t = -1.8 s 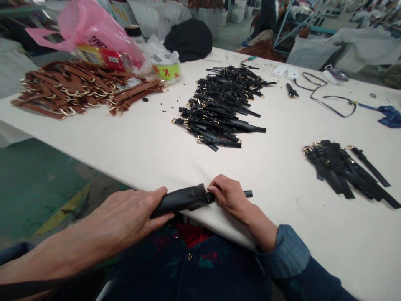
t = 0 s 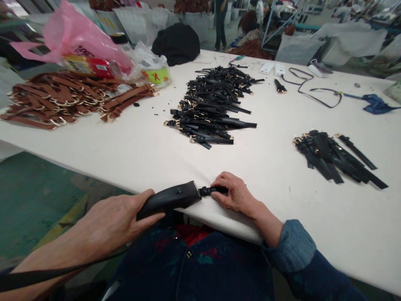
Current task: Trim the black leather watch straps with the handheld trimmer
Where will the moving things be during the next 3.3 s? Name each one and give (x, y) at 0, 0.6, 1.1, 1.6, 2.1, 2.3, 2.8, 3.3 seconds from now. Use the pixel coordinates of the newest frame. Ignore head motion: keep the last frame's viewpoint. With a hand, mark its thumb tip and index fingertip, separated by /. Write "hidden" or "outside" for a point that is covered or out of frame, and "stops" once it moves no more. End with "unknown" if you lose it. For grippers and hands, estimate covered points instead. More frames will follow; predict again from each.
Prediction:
black handheld trimmer: (170, 199) (194, 185) (176, 192) (183, 196) (189, 195) (198, 193) (182, 182) (193, 187)
left hand: (161, 211)/(151, 203) (185, 196)/(173, 189) (168, 200)/(155, 197) (171, 208)/(159, 205) (176, 202)/(167, 199) (182, 199)/(175, 196) (172, 192)/(158, 189) (182, 197)/(172, 194)
right hand: (215, 194)/(211, 190) (217, 196)/(213, 191) (214, 196)/(205, 192) (213, 197)/(204, 190) (220, 196)/(214, 187) (221, 194)/(217, 187) (221, 194)/(219, 188) (222, 192)/(222, 187)

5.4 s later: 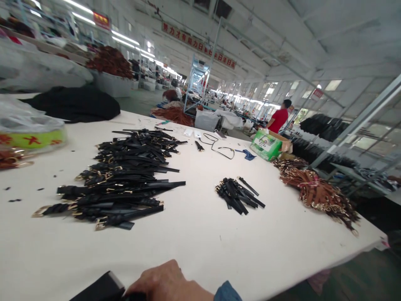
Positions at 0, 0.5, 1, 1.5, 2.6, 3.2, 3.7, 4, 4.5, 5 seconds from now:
black leather buckle strap: (115, 222) (115, 222) (123, 223) (118, 271) (116, 293) (113, 293) (120, 292) (118, 291) (118, 288) (119, 287)
right hand: outside (221, 193)/(224, 186) (126, 226)/(126, 221) (118, 279)/(108, 278) outside outside outside outside outside/(88, 300) outside

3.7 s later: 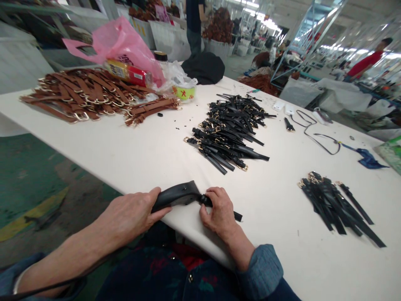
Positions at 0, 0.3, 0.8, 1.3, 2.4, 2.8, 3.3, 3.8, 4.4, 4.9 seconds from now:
black handheld trimmer: (176, 195) (175, 195) (177, 194) (177, 194) (178, 193) (173, 196) (186, 189) (175, 200) (180, 189) (181, 193)
left hand: (167, 207)/(153, 204) (167, 207)/(154, 204) (168, 207)/(154, 202) (168, 206)/(155, 201) (170, 206)/(156, 202) (165, 209)/(152, 203) (178, 201)/(166, 195) (165, 210)/(153, 205) (173, 201)/(159, 194) (173, 205)/(160, 199)
right hand: (204, 205)/(202, 199) (205, 205)/(203, 200) (205, 205)/(202, 198) (207, 206)/(202, 199) (216, 207)/(212, 199) (206, 203)/(205, 200) (208, 201)/(206, 203) (210, 198)/(209, 202) (212, 196)/(210, 199) (212, 196)/(210, 199)

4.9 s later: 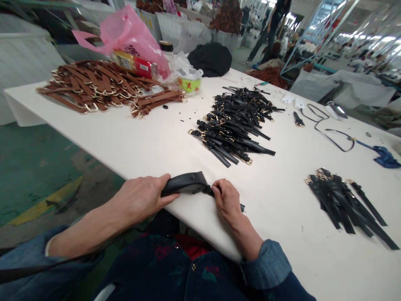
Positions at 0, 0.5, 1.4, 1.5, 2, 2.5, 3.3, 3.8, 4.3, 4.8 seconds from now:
black handheld trimmer: (185, 183) (182, 184) (193, 184) (189, 185) (201, 184) (184, 174) (189, 176) (185, 182) (182, 177) (181, 182)
left hand: (177, 194)/(165, 188) (172, 194)/(162, 186) (182, 191)/(176, 184) (178, 191)/(173, 183) (189, 190)/(184, 182) (175, 182)/(167, 174) (180, 184)/(170, 176) (176, 189)/(169, 182) (174, 185)/(166, 178) (169, 188)/(163, 182)
right hand: (215, 188)/(213, 191) (216, 185)/(215, 189) (221, 193)/(218, 187) (219, 196)/(217, 191) (223, 198)/(218, 193) (222, 198)/(218, 194) (216, 199)/(214, 191) (217, 197)/(213, 191) stops

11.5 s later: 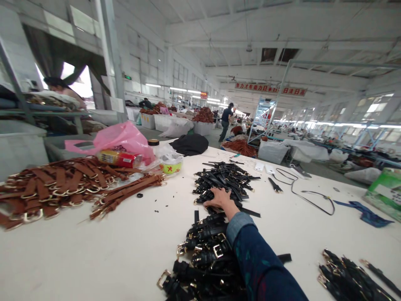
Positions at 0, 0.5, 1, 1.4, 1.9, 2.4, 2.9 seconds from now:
bunch of black leather straps: (216, 199) (223, 216) (227, 253) stops
right hand: (204, 207)/(210, 192) (214, 220)/(217, 207) (219, 244)/(222, 219) outside/(205, 276) outside/(206, 275) outside/(209, 271) outside

